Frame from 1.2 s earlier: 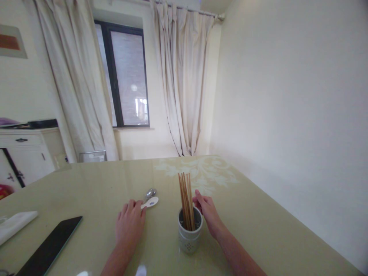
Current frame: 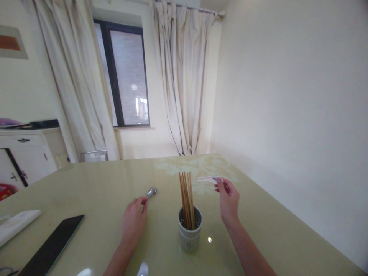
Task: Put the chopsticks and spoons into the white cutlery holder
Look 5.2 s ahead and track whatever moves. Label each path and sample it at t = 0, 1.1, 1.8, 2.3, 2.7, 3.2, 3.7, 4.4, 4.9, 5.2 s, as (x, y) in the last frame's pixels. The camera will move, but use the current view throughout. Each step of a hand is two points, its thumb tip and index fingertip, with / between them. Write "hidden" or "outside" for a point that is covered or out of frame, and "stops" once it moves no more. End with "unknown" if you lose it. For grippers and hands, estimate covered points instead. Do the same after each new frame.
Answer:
white cutlery holder: (190, 232) (190, 232) (190, 232) (190, 232) (190, 233) (190, 230) (190, 229) (190, 229) (185, 225) (184, 225)
white ceramic spoon: (210, 179) (195, 220) (192, 218) stops
long metal spoon: (150, 195) (151, 206) (179, 205) (221, 185) (201, 196) (188, 205) (186, 201) stops
long metal spoon: (148, 195) (148, 195) (148, 195) (148, 195) (148, 195) (148, 195) (147, 202) (202, 187) (207, 192) (195, 203)
left hand: (146, 202)/(148, 201) (146, 208)/(146, 211) (174, 210)/(176, 212) (171, 233)/(180, 207) (192, 253)/(187, 208) (184, 241)/(186, 207) (143, 206)/(143, 209) (176, 213)/(176, 199) (191, 233)/(187, 207) (191, 234)/(187, 208)
right hand: (218, 178)/(216, 179) (195, 201)/(196, 205) (187, 195)/(186, 201) (232, 177)/(233, 181) (213, 184)/(209, 185) (194, 195)/(193, 195) (191, 195)/(192, 202) (212, 182)/(210, 185) (219, 183)/(216, 186) (199, 195)/(196, 200)

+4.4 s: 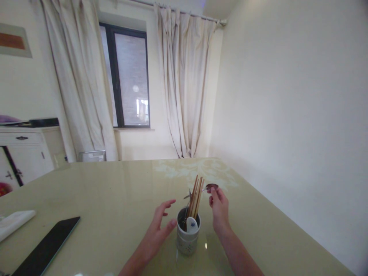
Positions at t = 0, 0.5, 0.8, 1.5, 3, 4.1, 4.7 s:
white cutlery holder: (187, 235) (183, 230) (182, 230) (182, 232) (182, 227) (215, 199) (216, 199)
long metal spoon: (202, 191) (207, 196) (194, 208) (220, 180) stops
left hand: (174, 218)/(174, 203) (189, 239)/(186, 211) (189, 240)/(185, 213) (148, 198)/(163, 214) (184, 230)/(182, 211) (173, 224)/(168, 232) (175, 228)/(172, 231)
right hand: (211, 186)/(209, 189) (219, 187)/(215, 191) (198, 200)/(195, 204) (215, 192)/(200, 203) (201, 197)/(184, 206) (210, 195)/(216, 189) (192, 206)/(191, 209)

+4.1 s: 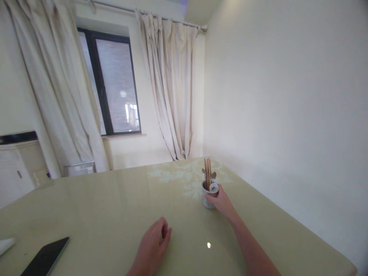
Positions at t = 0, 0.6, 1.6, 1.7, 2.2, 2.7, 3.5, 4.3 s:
white cutlery holder: (209, 196) (209, 197) (209, 197) (209, 197) (209, 196) (200, 200) (182, 221) (178, 238)
long metal spoon: (213, 179) (213, 179) (213, 179) (213, 179) (213, 179) (213, 179) (213, 179) (183, 209)
left hand: (171, 228)/(166, 236) (173, 231)/(170, 234) (174, 228)/(168, 244) (174, 228)/(167, 244) (174, 228)/(167, 244) (175, 229)/(170, 245) (162, 219)/(159, 205) (177, 252)/(179, 219)
right hand: (205, 193)/(210, 187) (188, 206)/(187, 210) (189, 205)/(188, 199) (201, 194)/(205, 186) (200, 190)/(215, 180) (195, 196)/(206, 181) (178, 226)/(184, 190) (188, 205)/(178, 205)

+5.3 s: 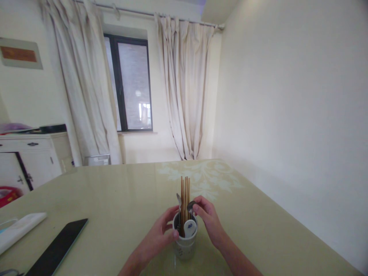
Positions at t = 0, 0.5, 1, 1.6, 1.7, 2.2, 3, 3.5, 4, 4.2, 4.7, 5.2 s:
bunch of wooden chopsticks: (185, 202) (185, 202) (185, 202) (185, 202) (185, 202) (185, 202) (185, 202) (185, 202) (185, 202) (179, 207) (182, 198) (193, 181)
long metal spoon: (179, 208) (178, 210) (177, 214) (177, 215) (176, 216) (171, 216) (144, 209) (136, 217) stops
long metal spoon: (190, 212) (191, 213) (191, 213) (191, 213) (191, 213) (191, 213) (211, 192) (165, 194) (131, 206) (130, 210) (130, 215) (130, 215)
left hand: (178, 233)/(182, 207) (180, 215)/(181, 212) (179, 216)/(178, 218) (178, 217)/(177, 218) (178, 217)/(176, 217) (171, 215)/(168, 214) (144, 208)/(148, 209) (153, 207)/(157, 197) (125, 209)/(129, 215) (124, 214)/(128, 213) (170, 215)/(175, 207) (187, 238)/(183, 212)
right hand: (192, 204)/(193, 208) (191, 207)/(193, 213) (190, 209)/(192, 213) (189, 209)/(193, 214) (189, 209)/(193, 213) (189, 209)/(193, 214) (218, 185)/(216, 186) (166, 189)/(167, 194) (171, 193)/(176, 176) (165, 209)/(169, 204) (170, 196)/(173, 200) (188, 168)/(187, 174)

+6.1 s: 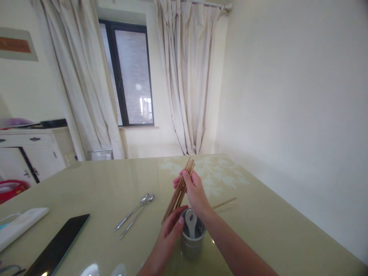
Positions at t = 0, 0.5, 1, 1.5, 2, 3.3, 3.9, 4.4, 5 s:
bunch of wooden chopsticks: (179, 190) (222, 194) (214, 207) (201, 177) (205, 196) (172, 197) (172, 202) stops
single wooden chopstick: (221, 204) (221, 204) (224, 218) (193, 182) (183, 205) hidden hidden hidden hidden
left hand: (182, 216)/(186, 208) (185, 218)/(190, 212) (186, 218)/(191, 212) (181, 212)/(187, 210) (171, 214)/(163, 195) (170, 206)/(174, 209) (178, 213)/(178, 211) (178, 211)/(181, 210) (180, 213)/(181, 214)
right hand: (184, 168)/(181, 174) (196, 196)/(204, 192) (198, 218)/(201, 214) (194, 166)/(192, 169) (198, 185)/(193, 208) (179, 174)/(172, 172) (170, 189)/(169, 175) (173, 188)/(169, 175) (175, 186)/(170, 178)

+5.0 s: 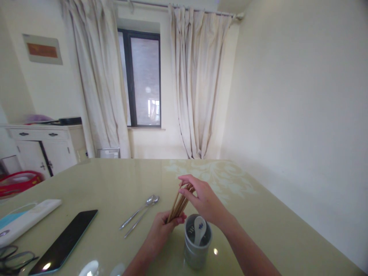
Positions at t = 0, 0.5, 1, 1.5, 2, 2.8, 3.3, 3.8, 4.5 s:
bunch of wooden chopsticks: (181, 203) (182, 204) (181, 204) (178, 201) (180, 214) (156, 208) (151, 213) (151, 213) (150, 208)
left hand: (185, 217)/(186, 218) (184, 217)/(187, 216) (183, 214)/(185, 216) (183, 213)/(184, 216) (186, 220)/(189, 221) (154, 215)/(155, 217) (148, 212)/(148, 213) (158, 212)/(158, 210) (151, 211)/(159, 206)
right hand: (182, 189)/(177, 180) (182, 188)/(181, 190) (179, 188)/(177, 189) (176, 195)/(173, 175) (175, 194)/(184, 199) (209, 200)/(208, 209) (206, 201)/(204, 211) (207, 200)/(205, 211) (203, 264)/(194, 214)

